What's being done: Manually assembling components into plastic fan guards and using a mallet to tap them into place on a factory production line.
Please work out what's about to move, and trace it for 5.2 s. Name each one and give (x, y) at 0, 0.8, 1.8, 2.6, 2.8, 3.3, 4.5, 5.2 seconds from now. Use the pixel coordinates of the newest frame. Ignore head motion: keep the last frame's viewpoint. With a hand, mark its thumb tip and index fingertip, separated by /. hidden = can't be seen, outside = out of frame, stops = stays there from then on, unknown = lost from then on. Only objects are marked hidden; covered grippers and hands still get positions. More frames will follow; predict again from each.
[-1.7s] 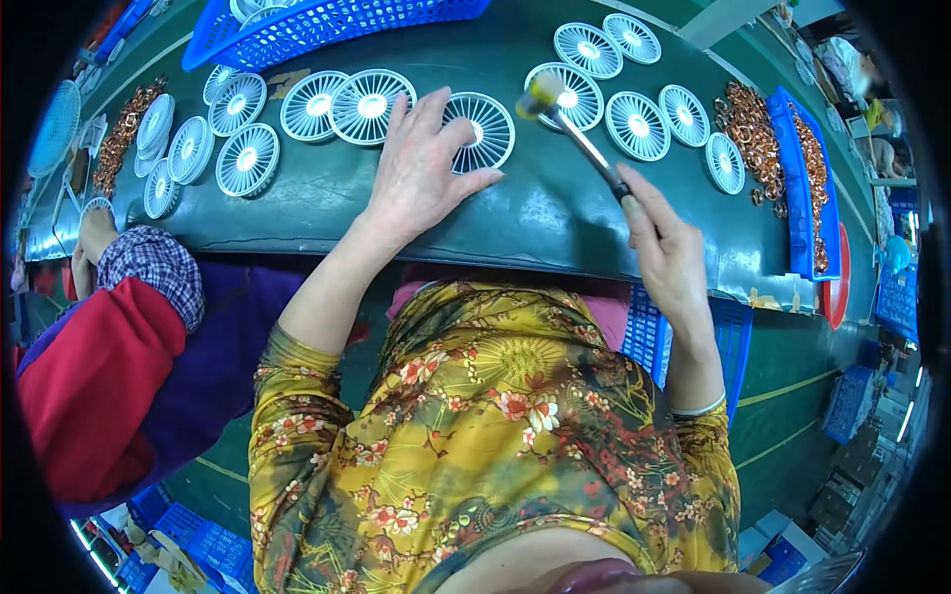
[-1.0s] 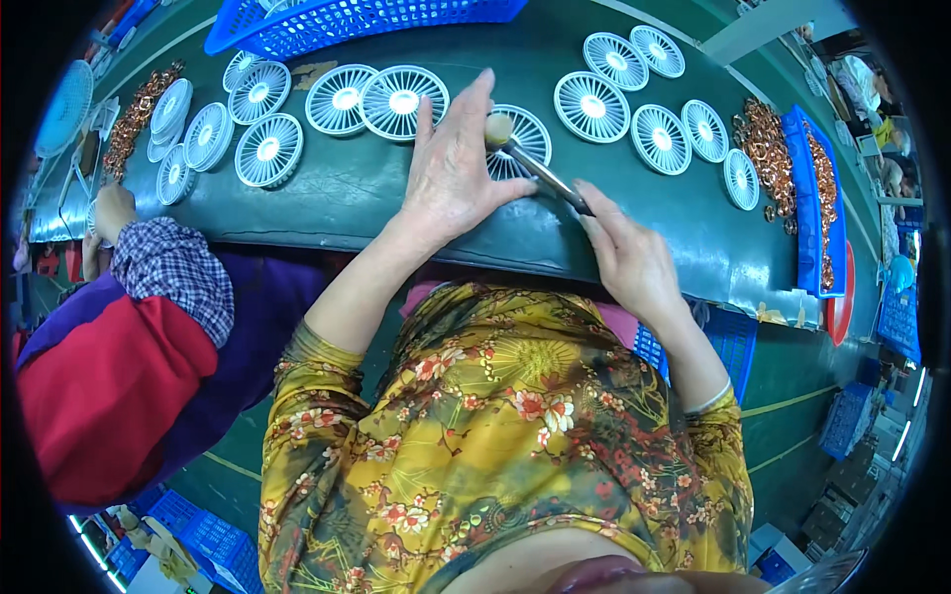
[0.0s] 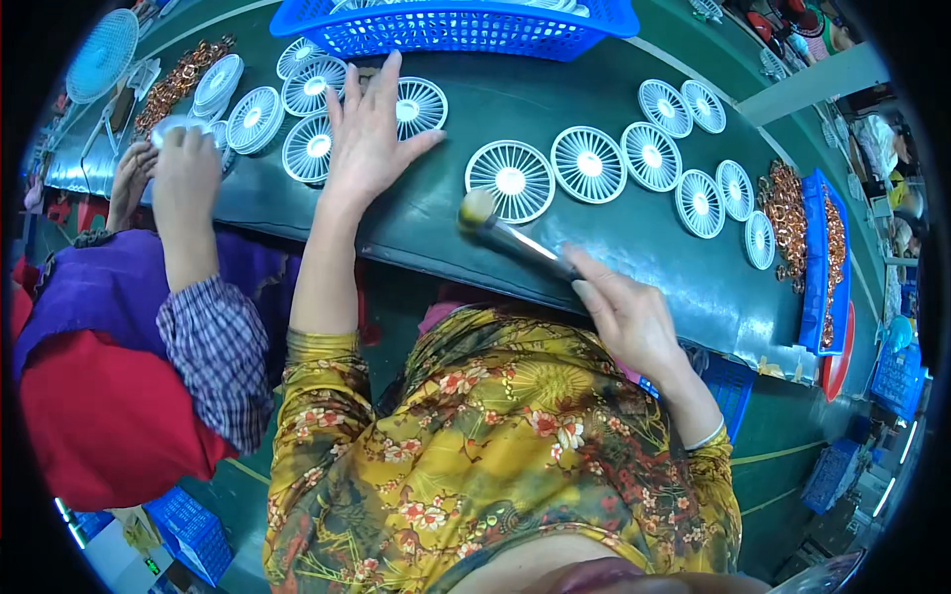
yellow-headed mallet: (520, 242) (475, 240) (684, 132) (737, 135) (686, 227) (687, 40) (643, 191) (587, 242)
white round fan guard: (409, 110) (673, 164) (673, 164) (673, 164) (673, 164) (684, 42) hidden hidden
white round fan guard: (315, 148) (311, 128) (589, 123) (665, 109) (667, 104) hidden hidden hidden
white round fan guard: (651, 156) (651, 156) (651, 156) (651, 156) (701, 211) hidden hidden hidden
white round fan guard: (759, 239) (759, 239) (759, 239) (747, 145) (733, 142) (723, 34) hidden hidden
white round fan guard: (734, 190) (734, 190) (734, 190) (734, 190) (734, 190) (741, 64) hidden hidden
white round fan guard: hidden hidden hidden hidden hidden hidden (513, 185) (543, 189)
left hand: (444, 134)/(400, 52) (375, 155)/(350, 129) (604, 187)/(606, 86) (654, 168)/(680, 86) (631, 215)/(669, 108) (673, 65)/(656, 1) (535, 248)/(525, 213) (544, 246)/(500, 152)
right hand: (589, 280)/(582, 236) (547, 287)/(540, 247) (696, 187)/(710, 185) (744, 202)/(764, 203) (706, 254)/(729, 249) (706, 79)/(723, 77) (678, 286)/(666, 265) (627, 285)/(625, 249)

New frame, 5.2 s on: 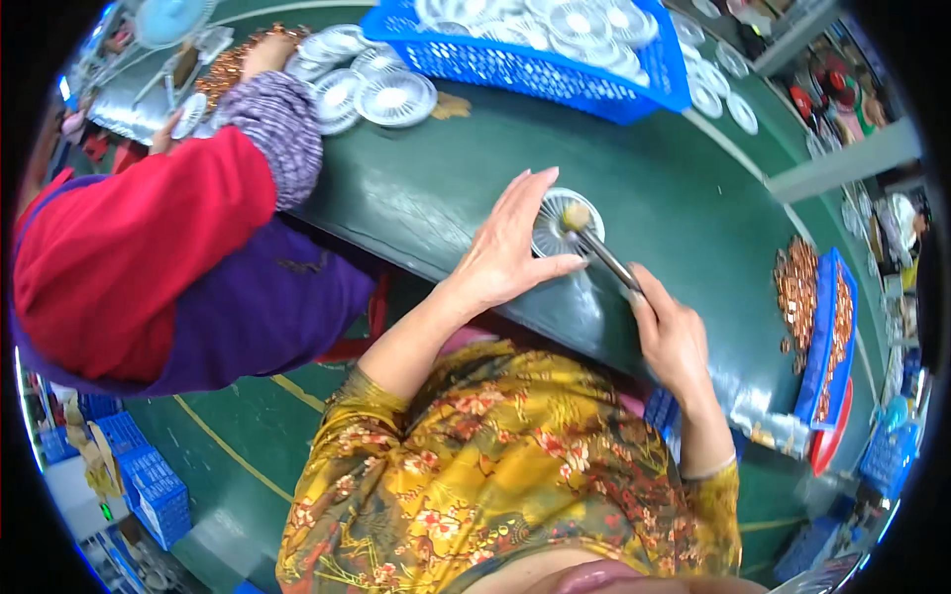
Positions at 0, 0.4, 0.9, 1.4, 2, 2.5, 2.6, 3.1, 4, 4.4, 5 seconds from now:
yellow-headed mallet: (606, 257) (601, 264) (631, 210) (578, 258) (574, 219) (622, 222) (629, 208) (608, 218) (525, 196) (485, 213) (490, 206)
white round fan guard: (568, 227) (681, 170) stops
white round fan guard: (395, 98) (397, 95) (539, 215) (573, 197) (624, 147) stops
white round fan guard: hidden hidden (397, 114) (412, 115) (625, 174) stops
white round fan guard: hidden hidden (335, 92) (335, 92) (335, 92) (449, 143) (498, 191) (604, 205) stops
white round fan guard: hidden hidden hidden hidden hidden hidden hidden (406, 108) (498, 176) (572, 133) (572, 133)
white round fan guard: hidden hidden hidden hidden hidden (366, 101) (366, 101) (366, 101) (366, 101) (369, 104) (463, 175)
left hand: (568, 253)/(544, 160) (416, 128)/(403, 118) (551, 255)/(531, 158) (440, 144)/(404, 92) (447, 138)/(402, 88) (466, 172)/(450, 164) (504, 216)/(490, 199) (516, 212)/(478, 139) (511, 207)/(464, 109) (395, 114)/(343, 75) (485, 210)/(428, 120)
right hand: (640, 299)/(640, 267) (635, 302)/(634, 276) (642, 284)/(640, 248) (618, 297)/(614, 271) (604, 266)/(599, 237) (652, 267)/(650, 244) (662, 255)/(660, 235) (636, 269)/(634, 243) (574, 236)/(573, 213) (539, 252)/(536, 229) (543, 243)/(541, 219)

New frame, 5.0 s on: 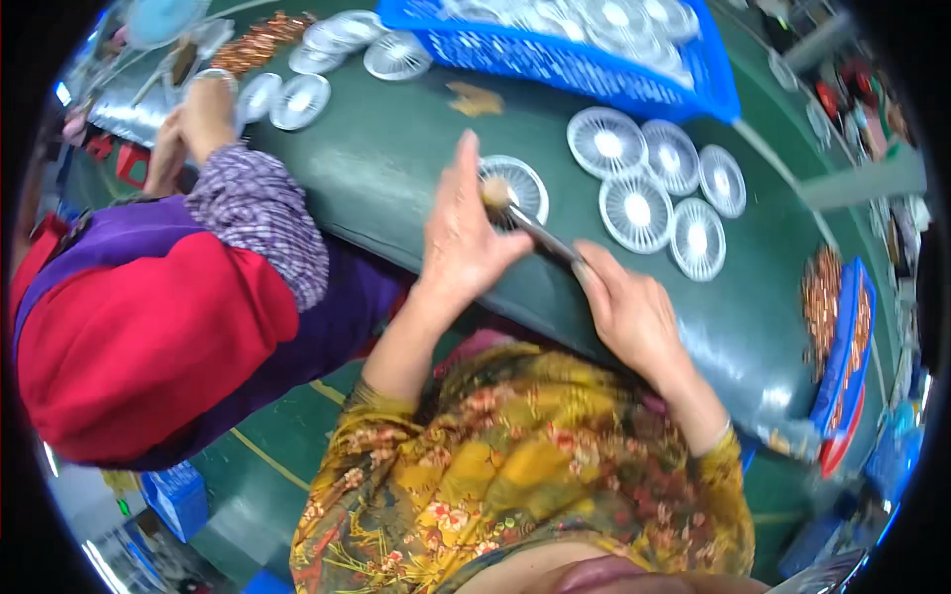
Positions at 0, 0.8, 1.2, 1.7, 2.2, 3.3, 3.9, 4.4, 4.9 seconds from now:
yellow-headed mallet: (535, 229) (562, 227) (646, 218) (669, 246) (684, 282) (775, 111) (749, 72) (772, 202) (766, 202)
large blue plastic basket: (568, 48) (568, 48) (568, 48) (568, 48) (568, 48) (568, 48) (591, 27) (603, 53) (603, 53)
white round fan guard: (697, 239) (697, 239) (697, 239) (697, 239) (741, 292) (789, 123) hidden hidden hidden
white round fan guard: (505, 193) (581, 197) (581, 197) (581, 197) hidden hidden hidden hidden hidden
white round fan guard: (300, 101) (412, 135) (507, 201) (511, 198) (647, 238) (743, 85) hidden hidden hidden
left hand: (528, 231)/(467, 134) (443, 163)/(419, 163) (525, 237)/(488, 167) (533, 225)/(469, 156) (600, 278)/(658, 187) (756, 174)/(772, 153) (696, 150)/(705, 131) (371, 1)/outside (353, 45)/(314, 51)
right hand: (589, 271)/(587, 243) (610, 270)/(608, 248) (681, 275)/(675, 253) (675, 308)/(687, 295) (709, 314)/(725, 308) (778, 144)/(785, 144) (760, 94)/(761, 96) (780, 231)/(783, 227) (777, 236)/(782, 234)

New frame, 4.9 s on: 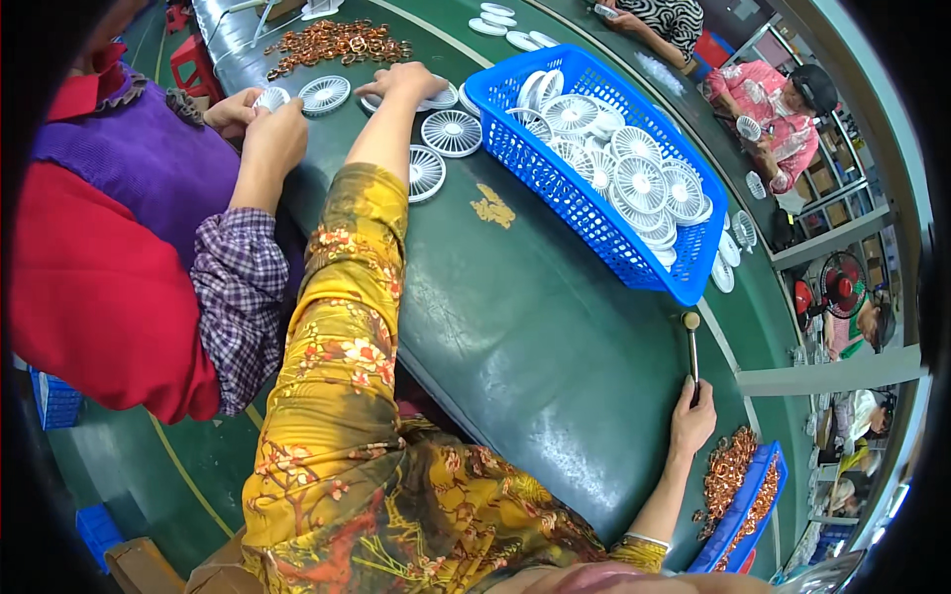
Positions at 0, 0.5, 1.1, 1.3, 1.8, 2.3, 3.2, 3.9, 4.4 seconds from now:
yellow-headed mallet: (692, 353) (687, 353) (685, 360) (682, 388) (643, 449) (711, 524) (592, 444) (640, 441) (598, 401)
white round fan guard: hidden (449, 210) (596, 453) (596, 453) (613, 417) (628, 441) (617, 408) (650, 402) (650, 402)
white round fan guard: hidden hidden (568, 338) (568, 338) (568, 338) (568, 338) (575, 321) (596, 393) (618, 365)
white round fan guard: hidden (349, 135) (349, 135) (393, 171) (450, 199) stops
left hand: (445, 84)/(416, 68) (447, 165)/(415, 153) (553, 258)/(550, 229) (470, 189)/(439, 157) (549, 424)/(603, 381) (593, 452)/(648, 398) (552, 352)/(611, 289) (578, 427)/(628, 340) (548, 343)/(587, 265)
right hand: (693, 382)/(698, 384) (689, 378)/(695, 379) (685, 389)/(690, 389) (678, 418)/(681, 419) (634, 482)/(632, 481) (664, 551)/(682, 530) (596, 487)/(600, 472) (613, 474)/(626, 454) (600, 448)/(607, 430)

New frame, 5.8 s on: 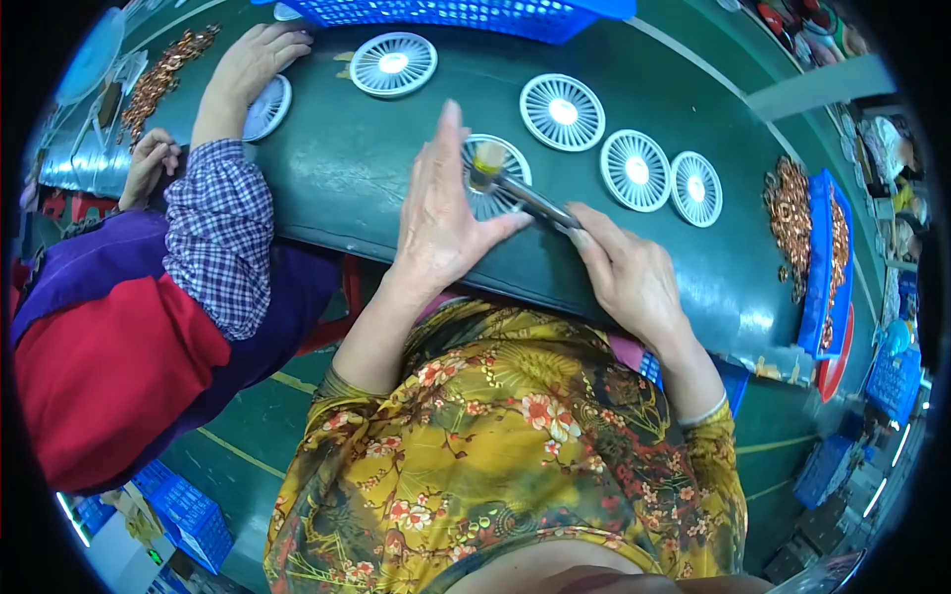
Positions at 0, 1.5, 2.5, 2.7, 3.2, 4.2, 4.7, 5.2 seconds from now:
yellow-headed mallet: (528, 196) (534, 200) (560, 149) (489, 171) (674, 216) (702, 51) (702, 151) (714, 163)
white round fan guard: (695, 189) (695, 189) (695, 189) (695, 189) (701, 184) (718, 49) stops
white round fan guard: (487, 175) (613, 80) (613, 80) (613, 80) (613, 80) hidden hidden hidden
white round fan guard: (392, 64) (477, 173) (528, 91) (528, 91) (528, 91) hidden hidden hidden
white round fan guard: (264, 107) (264, 107) (403, 180) (426, 179) (522, 110) outside outside hidden
left hand: (517, 216)/(453, 105) (491, 215)/(449, 107) (422, 194)/(351, 120) (456, 213)/(391, 125) (531, 174)/(526, 72) (672, 87)/(674, 60) (650, 64)/(629, 25) (625, 212)/(630, 181)
right hand: (583, 237)/(580, 210) (585, 239)/(582, 210) (608, 211)/(603, 184) (549, 222)/(544, 186) (676, 245)/(701, 242) (712, 74)/(725, 80) (715, 190)/(727, 179) (769, 191)/(773, 189)

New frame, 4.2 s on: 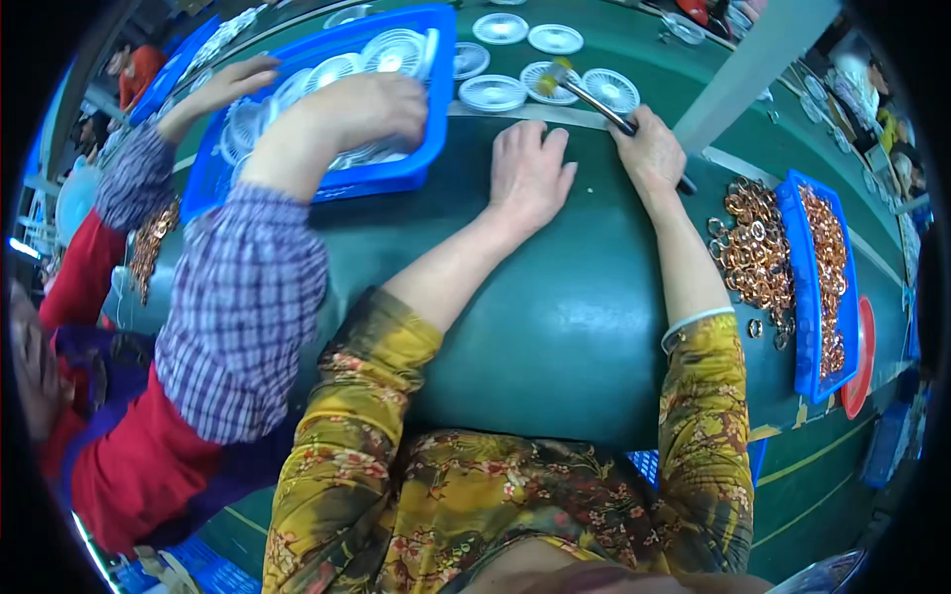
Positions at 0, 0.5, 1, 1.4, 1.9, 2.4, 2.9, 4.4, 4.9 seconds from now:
yellow-headed mallet: (597, 105) (609, 231) (627, 237) stops
white round fan guard: hidden hidden hidden hidden hidden (429, 128) (467, 289) (488, 383) (569, 360)
white round fan guard: hidden hidden hidden hidden hidden hidden (447, 266) (432, 289) (432, 289)
small copper ring: hidden hidden hidden hidden hidden hidden (634, 259) (487, 374) hidden
left hand: (569, 166)/(561, 135) (544, 149)/(513, 113) (537, 326)/(529, 296) (527, 357)/(526, 342) (430, 162)/(418, 143) (435, 146)/(411, 110) (475, 303)/(466, 257) (478, 397)/(478, 329) (569, 383)/(593, 366)
right hand: (617, 126)/(634, 125) (640, 265)/(653, 246) (716, 230)/(722, 224) (646, 271)/(650, 266) (623, 277)/(639, 276) (629, 283)/(648, 284) (634, 272)/(635, 268) (494, 403)/(486, 375) (725, 243)/(734, 244)

